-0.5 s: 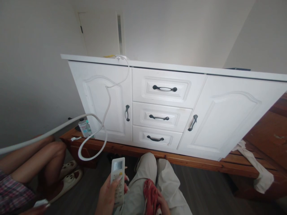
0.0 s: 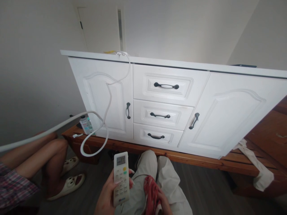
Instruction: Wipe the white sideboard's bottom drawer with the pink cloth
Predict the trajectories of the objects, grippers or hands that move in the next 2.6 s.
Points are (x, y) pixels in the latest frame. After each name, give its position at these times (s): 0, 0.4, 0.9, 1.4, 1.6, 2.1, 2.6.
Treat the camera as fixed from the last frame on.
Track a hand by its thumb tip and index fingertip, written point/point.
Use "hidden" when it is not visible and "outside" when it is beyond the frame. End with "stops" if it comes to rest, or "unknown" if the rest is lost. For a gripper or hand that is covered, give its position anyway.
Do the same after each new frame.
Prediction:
left hand: (121, 177)/(128, 171) (122, 183)/(130, 171) (120, 184)/(129, 171) (123, 177)/(130, 173) stops

